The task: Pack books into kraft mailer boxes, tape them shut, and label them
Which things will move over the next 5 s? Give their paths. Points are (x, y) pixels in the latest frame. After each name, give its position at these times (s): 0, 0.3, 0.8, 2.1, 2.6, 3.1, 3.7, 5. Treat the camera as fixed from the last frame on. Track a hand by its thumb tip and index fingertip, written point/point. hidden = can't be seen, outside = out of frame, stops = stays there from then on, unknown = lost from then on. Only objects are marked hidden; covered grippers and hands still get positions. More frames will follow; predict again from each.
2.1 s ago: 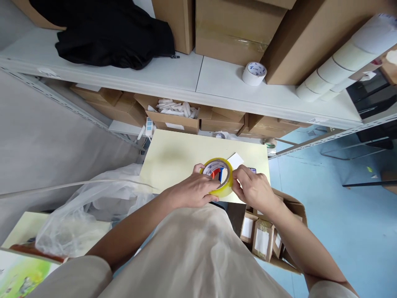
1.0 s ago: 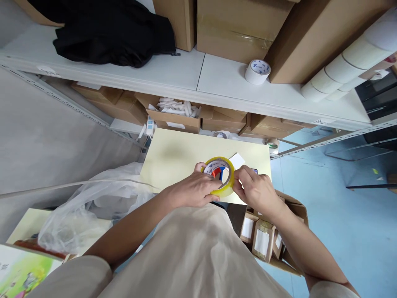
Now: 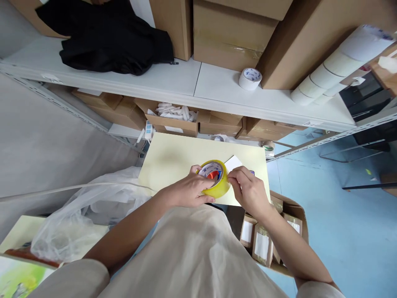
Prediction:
yellowish clear tape roll: (214, 179) (213, 181) (208, 176) (197, 166) (186, 173) (184, 175) stops
orange and blue tape dispenser: (215, 175) (215, 175) (215, 175) (215, 175) (213, 176) (212, 178) (211, 179) (204, 178)
left hand: (215, 200)/(205, 196) (213, 199)/(206, 196) (208, 193)/(204, 190) (198, 166)/(198, 168) (188, 175)/(188, 176) (183, 176)/(185, 178) (179, 178)/(183, 181) (177, 177)/(181, 180)
right hand: (232, 178)/(227, 179) (235, 184)/(225, 185) (224, 184)/(222, 168) (229, 164)/(224, 158) (214, 182)/(220, 178) (214, 182)/(215, 180) (210, 184)/(218, 176) (194, 187)/(205, 181)

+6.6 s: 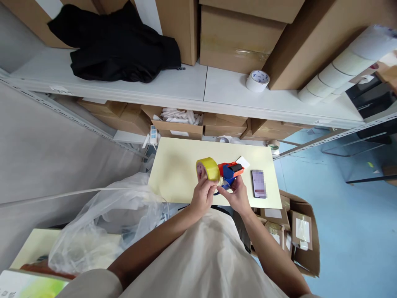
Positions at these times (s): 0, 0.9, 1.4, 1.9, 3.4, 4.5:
yellowish clear tape roll: (208, 171) (209, 192) (207, 211) (208, 208) (212, 200) (213, 189)
orange and blue tape dispenser: (230, 173) (223, 179) (216, 187) (214, 187) (216, 183) (221, 185)
left hand: (215, 185)/(218, 186) (211, 186)/(219, 185) (217, 198)/(213, 195) (206, 188)/(206, 194) (205, 183)/(204, 186) (209, 183)/(211, 186)
right hand: (218, 188)/(226, 176) (223, 192)/(222, 182) (220, 199)/(218, 189) (218, 195)/(217, 188) (235, 186)/(217, 183) (220, 194)/(226, 175)

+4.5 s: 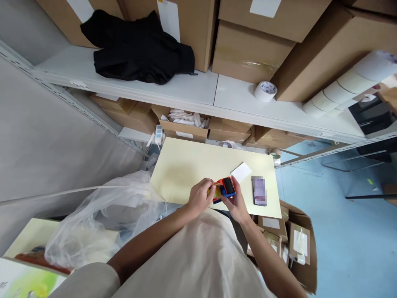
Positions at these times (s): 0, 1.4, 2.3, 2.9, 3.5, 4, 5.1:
yellowish clear tape roll: (217, 192) (208, 217) (213, 216) (213, 218) (212, 218) (212, 218) (214, 203)
orange and blue tape dispenser: (225, 188) (212, 196) (215, 196) (216, 197) (217, 197) (217, 197) (221, 180)
right hand: (223, 197)/(230, 179) (220, 204)/(219, 205) (233, 189)/(231, 196) (232, 186)/(232, 192) (235, 186)/(235, 191) (232, 183)/(235, 187) (219, 202)/(220, 195)

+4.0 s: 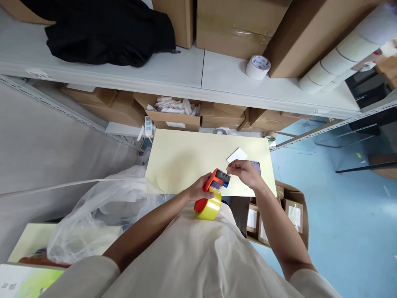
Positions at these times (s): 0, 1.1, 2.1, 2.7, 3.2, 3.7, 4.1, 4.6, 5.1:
yellowish clear tape roll: (210, 204) (212, 191) hidden (254, 71) (251, 82) stops
orange and blue tape dispenser: (213, 185) (217, 168) (247, 115) (235, 70) (239, 70) stops
right hand: (227, 170)/(230, 174) (215, 190)/(216, 183) (257, 132)/(254, 118) (235, 81)/(235, 68) (265, 109)/(270, 99) (185, 189)/(185, 182) (133, 235)/(133, 234) outside outside

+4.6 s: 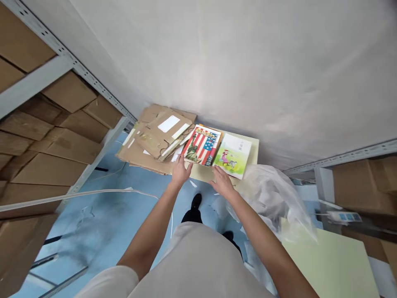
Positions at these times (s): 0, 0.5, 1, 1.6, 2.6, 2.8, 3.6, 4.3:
book with American flag cover: (202, 146) (198, 145) (199, 162) outside outside outside outside outside
left hand: (191, 164)/(185, 156) (190, 162)/(185, 156) (186, 170)/(185, 171) (296, 269)/(288, 257) outside outside outside outside
right hand: (210, 182)/(210, 167) (201, 165)/(199, 153) (203, 185)/(198, 179) outside outside outside outside outside

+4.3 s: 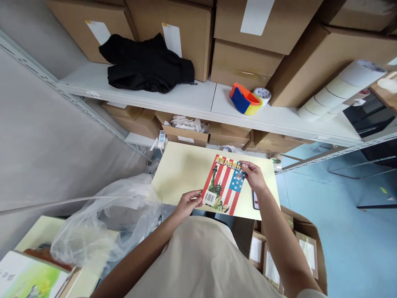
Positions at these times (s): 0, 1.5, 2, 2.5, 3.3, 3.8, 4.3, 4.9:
yellowish clear tape roll: (254, 107) (254, 107) (254, 107) (254, 107) (254, 107) (253, 106) (268, 117) (235, 189)
orange and blue tape dispenser: (243, 99) (243, 99) (243, 99) (243, 99) (243, 99) (241, 99) (255, 105) (229, 184)
book with American flag cover: (224, 185) (210, 179) (194, 176) (179, 159) (177, 158) stops
left hand: (204, 198)/(204, 191) (196, 179)/(199, 176) (181, 182)/(184, 173) unknown
right hand: (242, 164)/(239, 163) (226, 182)/(222, 178) (201, 179)/(203, 171) (184, 162)/(184, 158) (191, 161)/(193, 157) (264, 101)/(262, 107) unknown

